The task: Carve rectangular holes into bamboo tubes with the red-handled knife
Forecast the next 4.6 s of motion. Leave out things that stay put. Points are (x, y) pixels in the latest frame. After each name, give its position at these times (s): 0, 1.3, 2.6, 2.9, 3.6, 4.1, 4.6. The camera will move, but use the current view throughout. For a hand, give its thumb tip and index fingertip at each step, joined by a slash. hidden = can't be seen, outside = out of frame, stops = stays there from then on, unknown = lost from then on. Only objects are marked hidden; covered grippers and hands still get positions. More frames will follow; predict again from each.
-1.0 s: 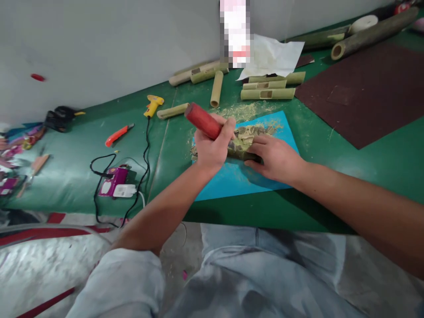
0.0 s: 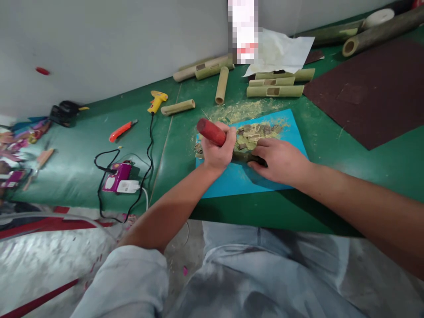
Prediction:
red-handled carving knife: (216, 135) (221, 138) (218, 127) (196, 125) (218, 166) stops
dark green bamboo tube: (242, 156) (243, 160) (243, 158) (241, 162) (248, 163) stops
left hand: (235, 126)/(231, 141) (244, 128)/(237, 143) (243, 116)/(235, 141) (216, 115)/(225, 135) (246, 162)/(243, 163) stops

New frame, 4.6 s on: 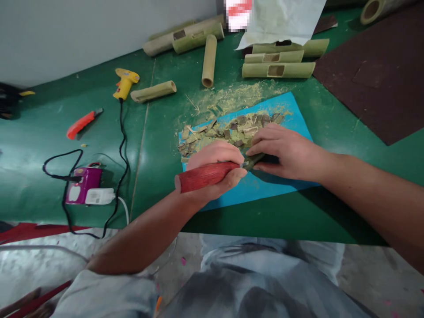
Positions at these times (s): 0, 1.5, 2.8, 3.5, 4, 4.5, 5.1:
red-handled carving knife: (211, 175) (212, 184) (202, 191) (199, 193) stops
dark green bamboo tube: (248, 163) (246, 164) (242, 166) stops
left hand: (251, 171)/(245, 169) (249, 168)/(244, 174) (239, 170)/(233, 180) (234, 171)/(230, 181) stops

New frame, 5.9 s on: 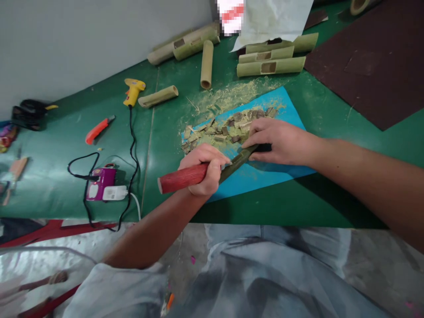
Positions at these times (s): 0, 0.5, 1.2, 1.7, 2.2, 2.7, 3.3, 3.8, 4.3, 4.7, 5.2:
red-handled carving knife: (193, 175) (195, 177) (192, 178) (206, 169) (208, 167) (201, 177) (196, 170) (206, 167) (207, 169) (208, 170) (197, 181)
left hand: (219, 157)/(223, 166) (225, 159)/(226, 171) (222, 159)/(224, 170) (236, 158)/(235, 160) (239, 154)/(238, 159) (234, 158)/(229, 171) (226, 159)/(229, 163) (236, 159)/(238, 160) (237, 157)/(238, 160) (237, 154)/(240, 162) (229, 160)/(228, 172)

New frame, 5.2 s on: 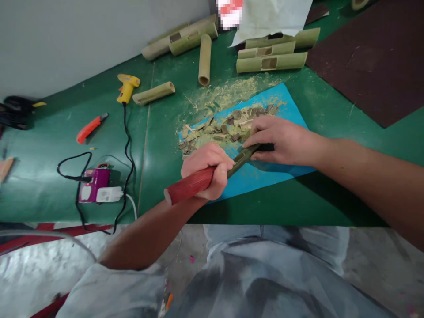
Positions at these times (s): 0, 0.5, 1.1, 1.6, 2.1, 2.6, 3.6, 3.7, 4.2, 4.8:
red-handled carving knife: (198, 181) (191, 179) (209, 169) (196, 183) (192, 180) (208, 170) (193, 176) (202, 170) (200, 176) (191, 178)
left hand: (231, 159)/(230, 172) (222, 160)/(229, 167) (239, 153)/(241, 161) (229, 160)/(228, 171) (224, 160)/(229, 167) (239, 153)/(241, 159) (224, 157)/(228, 165) (233, 156)/(236, 161) (234, 156)/(233, 168) (223, 159)/(225, 170)

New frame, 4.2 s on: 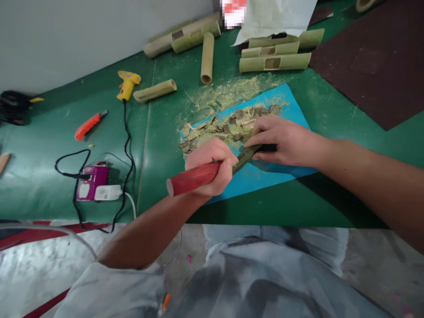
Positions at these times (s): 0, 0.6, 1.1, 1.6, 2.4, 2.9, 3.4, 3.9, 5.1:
red-handled carving knife: (201, 175) (193, 177) (191, 174) (190, 177) (192, 177) (189, 179) (198, 175) (193, 178) (194, 178)
left hand: (236, 156)/(235, 168) (226, 158)/(227, 169) (222, 157)/(226, 169) (222, 159)/(225, 170) (222, 158)/(226, 170) (222, 157)/(225, 169) (232, 157)/(234, 168) (224, 159)/(228, 170) (226, 156)/(230, 167)

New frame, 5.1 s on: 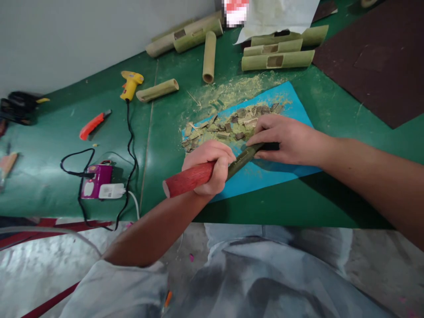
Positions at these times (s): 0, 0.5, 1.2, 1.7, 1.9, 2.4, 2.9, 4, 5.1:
red-handled carving knife: (197, 177) (213, 165) (201, 178) (210, 163) (211, 163) (212, 163) (199, 173) (212, 164) (207, 167)
left hand: (228, 154)/(232, 165) (248, 156)/(246, 157) (238, 159)/(232, 172) (243, 153)/(244, 156) (245, 152)/(245, 157) (247, 149)/(246, 155) (231, 155)/(232, 168) (245, 152)/(245, 156) (241, 151)/(241, 164)

